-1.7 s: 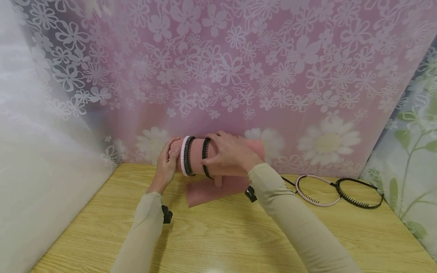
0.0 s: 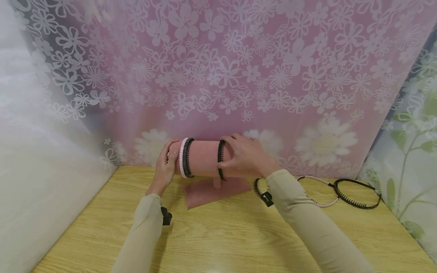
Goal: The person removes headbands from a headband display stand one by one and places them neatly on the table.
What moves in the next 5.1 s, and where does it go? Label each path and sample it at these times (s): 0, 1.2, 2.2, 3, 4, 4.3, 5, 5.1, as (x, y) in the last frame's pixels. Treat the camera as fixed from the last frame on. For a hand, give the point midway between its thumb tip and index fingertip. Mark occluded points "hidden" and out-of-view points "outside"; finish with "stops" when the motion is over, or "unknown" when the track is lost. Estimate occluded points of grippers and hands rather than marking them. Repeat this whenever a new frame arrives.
black toothed headband: (221, 159) (233, 158) (243, 159) (249, 159) (256, 157) (259, 156) stops
right hand: (224, 152) (236, 152) (245, 152) (251, 153) (258, 153) (259, 153) (264, 158) (266, 159)

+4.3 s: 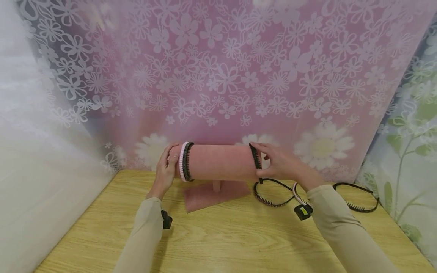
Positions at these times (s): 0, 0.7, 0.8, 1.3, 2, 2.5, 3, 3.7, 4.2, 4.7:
black toothed headband: (257, 160) (258, 158) (258, 157) (260, 157) (274, 162) (286, 170) (301, 179) (315, 190) (329, 201) (347, 213)
right hand: (258, 157) (263, 162) (264, 163) (266, 165) (280, 172) (290, 180) (304, 191) (319, 205) (336, 218) (352, 229)

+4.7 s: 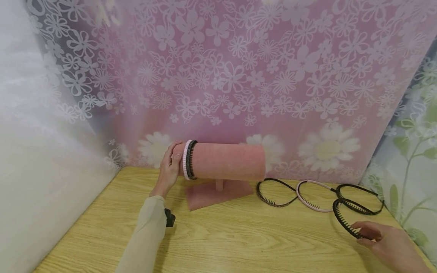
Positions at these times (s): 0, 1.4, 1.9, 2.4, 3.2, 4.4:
black toothed headband: (352, 217) hidden hidden (384, 248) stops

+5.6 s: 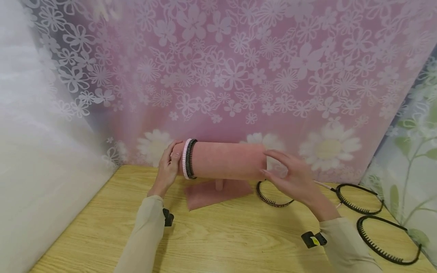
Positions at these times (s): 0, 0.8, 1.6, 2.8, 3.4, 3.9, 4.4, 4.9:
right hand: (268, 163) (241, 154) (214, 150) (195, 155) (195, 154) (196, 153) (196, 154) (201, 152)

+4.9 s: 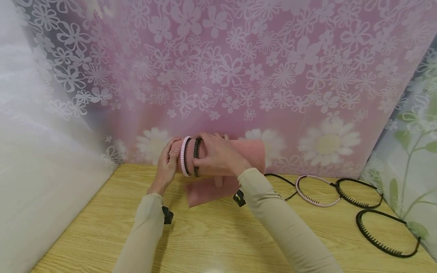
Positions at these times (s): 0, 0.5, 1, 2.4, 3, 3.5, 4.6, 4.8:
dark green toothed headband: (197, 156) (197, 156) (197, 156) (207, 157) (212, 157) (217, 157) (227, 158) (229, 158)
right hand: (200, 149) (199, 150) (200, 149) (210, 150) (215, 150) (220, 150) (230, 152) (233, 151)

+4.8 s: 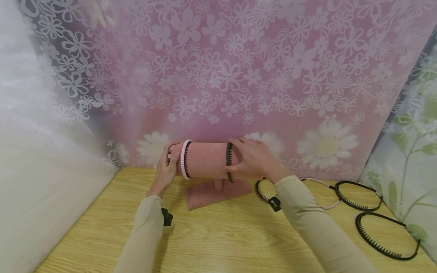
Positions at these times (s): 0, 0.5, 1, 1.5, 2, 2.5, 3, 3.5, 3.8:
dark green toothed headband: (229, 161) (234, 161) (238, 161) (241, 161) (245, 161) (249, 161) (255, 160) (258, 160) (260, 159)
right hand: (232, 154) (237, 155) (241, 155) (243, 156) (246, 155) (252, 156) (256, 156) (259, 157) (260, 157)

